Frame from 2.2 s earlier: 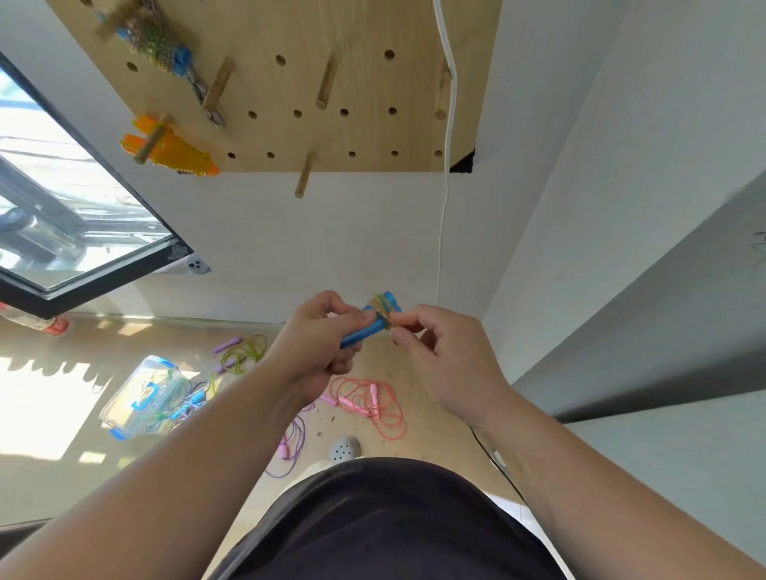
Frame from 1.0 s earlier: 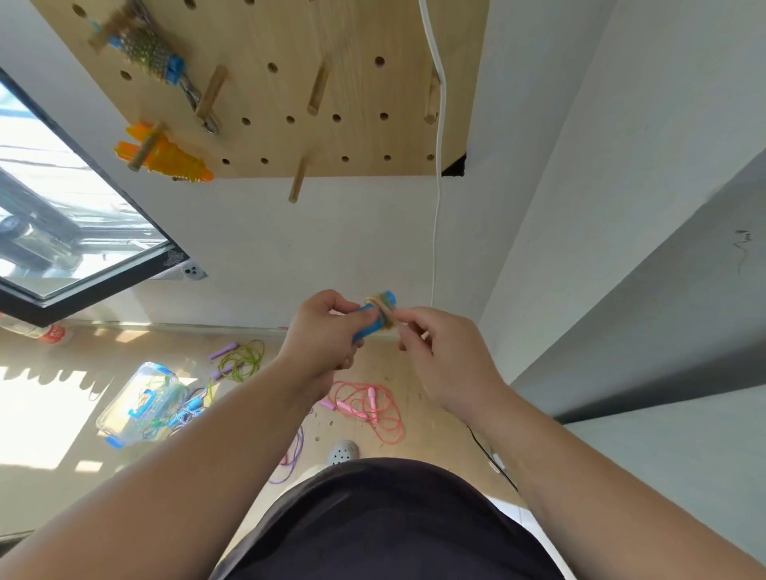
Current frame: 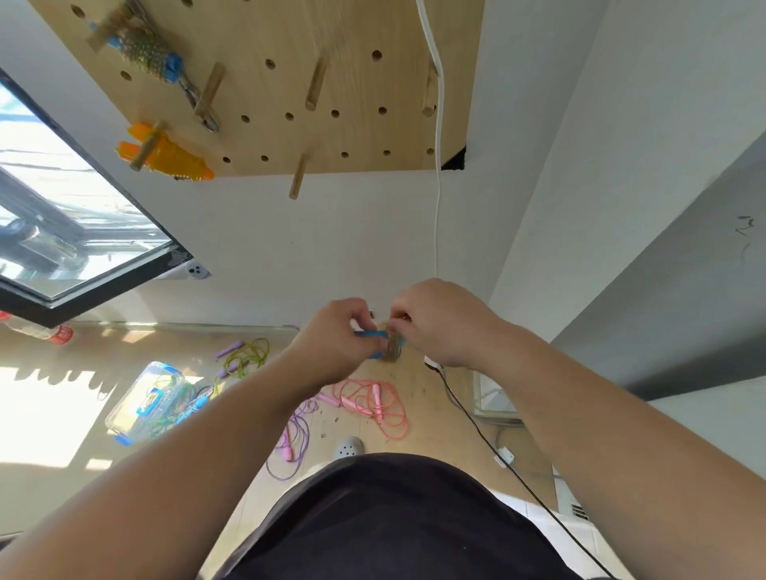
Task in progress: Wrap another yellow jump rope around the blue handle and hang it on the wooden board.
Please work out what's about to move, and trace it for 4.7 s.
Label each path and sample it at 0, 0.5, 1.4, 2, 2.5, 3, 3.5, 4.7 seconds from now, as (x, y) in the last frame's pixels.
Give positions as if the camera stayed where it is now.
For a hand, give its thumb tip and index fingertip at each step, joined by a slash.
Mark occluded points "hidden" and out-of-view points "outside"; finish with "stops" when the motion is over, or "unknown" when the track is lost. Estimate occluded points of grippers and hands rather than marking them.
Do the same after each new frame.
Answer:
yellow jump rope with blue handles: (384, 344) (392, 300) (385, 374) (319, 306) (213, 399) (171, 371) (109, 292) (135, 331)
left hand: (382, 343)/(365, 339) (377, 299)/(372, 308) (385, 367)/(367, 363) (303, 306)/(304, 316) (196, 380)/(179, 386) (171, 360)/(153, 364) (102, 294)/(81, 310) (136, 325)/(129, 331)
right hand: (388, 317)/(398, 329) (419, 321)/(401, 300) (395, 336)/(413, 356) (344, 334)/(327, 324) (227, 389)/(218, 394) (176, 355)/(181, 369) (124, 335)/(110, 326) (138, 335)/(137, 317)

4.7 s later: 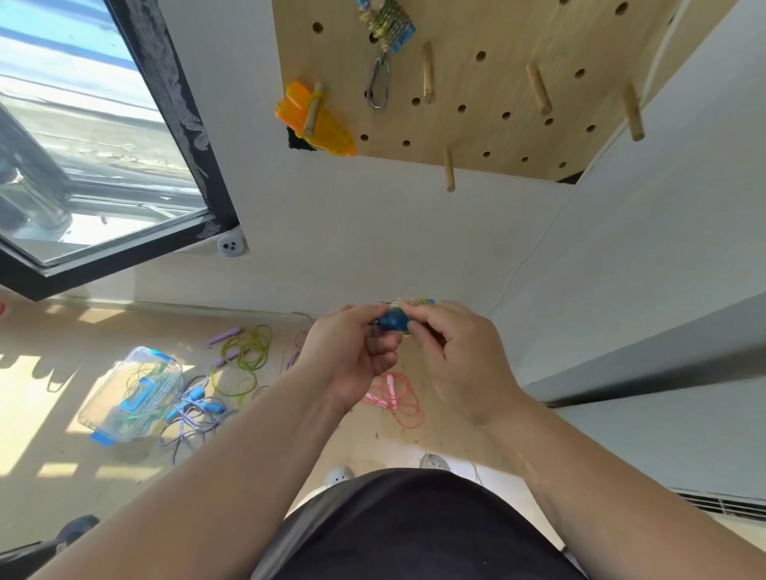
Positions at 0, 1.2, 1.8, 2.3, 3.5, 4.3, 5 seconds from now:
yellow jump rope with blue handles: (396, 317) (386, 359) (390, 349) (376, 352) (381, 341) (398, 353) (397, 328)
left hand: (386, 311)/(385, 317) (397, 336)/(396, 348) (405, 341)/(402, 350) (394, 370)/(392, 366) (390, 320)/(397, 324) (399, 320)/(393, 342) (412, 293)/(403, 310)
right hand: (415, 322)/(400, 303) (399, 340)/(410, 348) (409, 329)/(413, 319) (409, 354)/(419, 335) (403, 318)/(403, 315) (399, 338)/(408, 337) (397, 284)/(422, 313)

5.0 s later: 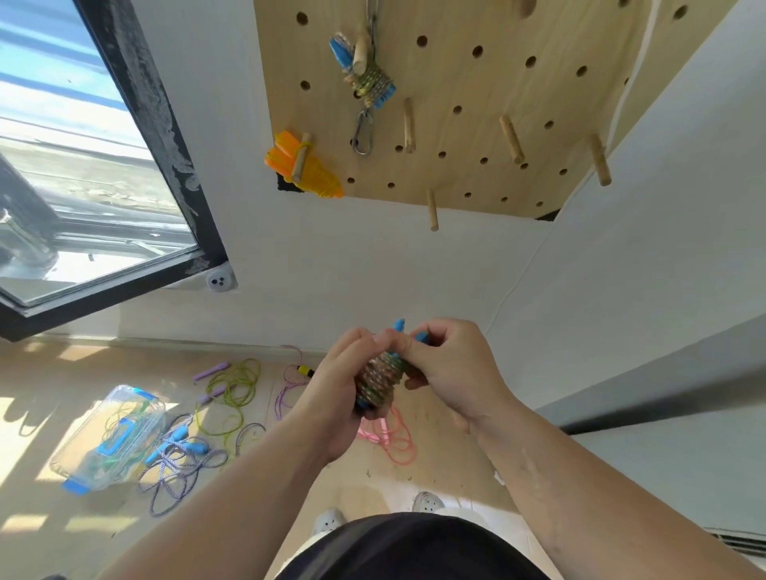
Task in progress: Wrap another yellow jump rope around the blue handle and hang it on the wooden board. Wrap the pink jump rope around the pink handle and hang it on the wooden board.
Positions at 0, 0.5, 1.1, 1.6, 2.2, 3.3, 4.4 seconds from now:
yellow jump rope with blue handles: (381, 373) (422, 312) (506, 193) (498, 144) outside outside hidden
left hand: (395, 339)/(387, 354) (428, 282)/(438, 277) (489, 164)/(500, 160) (501, 102)/(479, 110) outside outside (427, 329)/(417, 328)
right hand: (380, 330)/(406, 356) (444, 295)/(441, 284) (508, 162)/(515, 141) (500, 88)/(504, 92) outside outside (494, 324)/(493, 328)

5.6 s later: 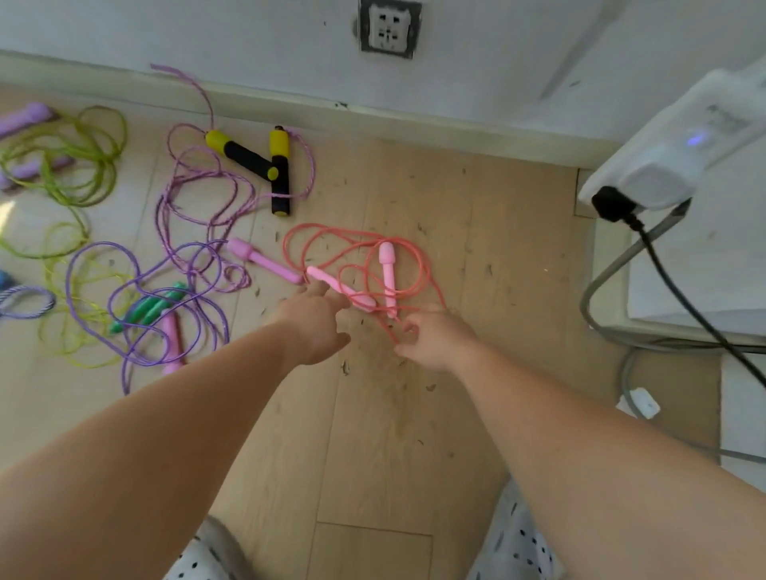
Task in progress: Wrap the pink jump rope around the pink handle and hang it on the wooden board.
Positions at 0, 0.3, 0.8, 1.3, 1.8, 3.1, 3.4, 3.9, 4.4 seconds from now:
pink jump rope with pink handles: (365, 275) (365, 275) (370, 313) (351, 358) hidden hidden hidden hidden hidden
left hand: (349, 333)/(347, 296) (349, 354)/(359, 307) (362, 365)/(365, 332) (284, 408)/(305, 385) unknown
right hand: (392, 348)/(399, 330) (386, 378)/(390, 330) (378, 339)/(385, 346) (391, 376)/(390, 374) unknown

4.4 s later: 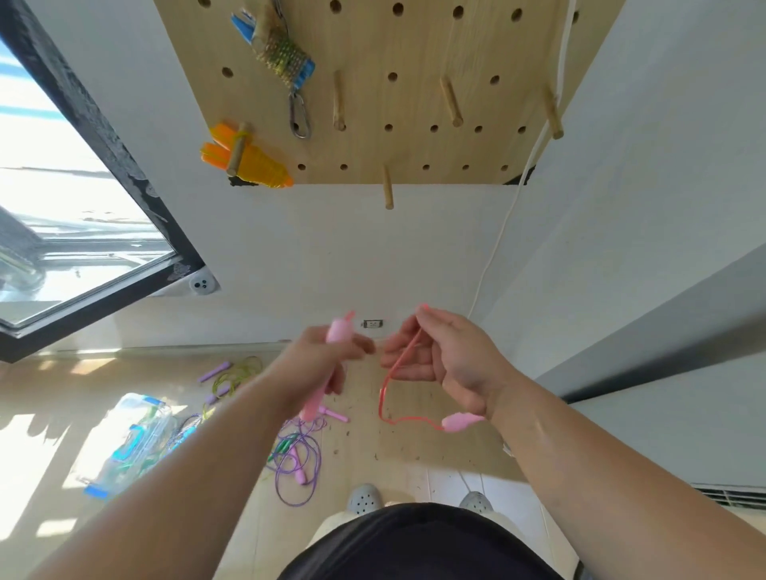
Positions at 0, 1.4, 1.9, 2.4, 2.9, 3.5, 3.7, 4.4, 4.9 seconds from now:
pink jump rope with pink handles: (347, 368) (369, 360) (376, 361) (380, 410) (369, 373) (311, 338) (306, 331) (308, 331) (336, 359)
left hand: (362, 357)/(364, 355) (373, 311)/(375, 324) (402, 344)/(387, 350) (397, 440)/(405, 409) (372, 392)/(355, 373) (331, 309)/(323, 329) (321, 296)/(325, 317) (322, 297)/(324, 306) (345, 335)/(300, 287)
right hand: (420, 310)/(403, 333) (387, 362)/(376, 383) (395, 355)/(385, 381) (405, 378)/(387, 370) (402, 371)/(399, 366) (344, 372)/(346, 405) (345, 363)/(353, 396) (343, 347)/(344, 339) (369, 355)/(376, 380)

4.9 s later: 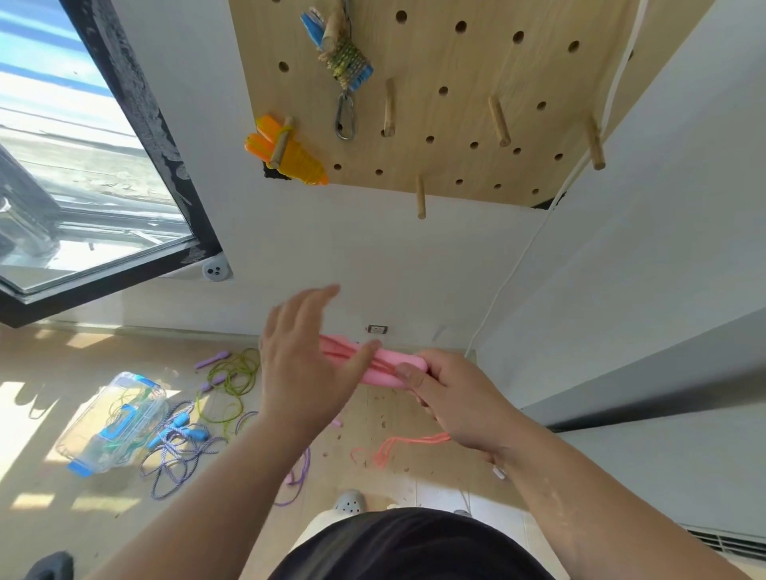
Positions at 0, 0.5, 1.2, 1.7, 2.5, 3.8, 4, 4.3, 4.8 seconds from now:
pink jump rope with pink handles: (369, 362) (403, 371) (407, 370) (409, 358) (400, 363) (402, 328) (435, 401) (415, 395) (434, 348)
left hand: (381, 339)/(341, 286) (373, 378)/(382, 367) (392, 370)/(385, 365) (407, 396)/(407, 380) (419, 396)/(402, 392) (413, 375)/(403, 352) (405, 436)/(410, 428) (381, 401)/(376, 400) (422, 378)/(415, 365)
right hand: (400, 362)/(405, 387) (412, 359)/(406, 362) (415, 370)/(400, 332) (419, 351)/(407, 329) (443, 367)/(435, 380) (445, 344)/(434, 373) (448, 386)/(445, 386) (431, 352)/(424, 359) (447, 324)/(463, 308)

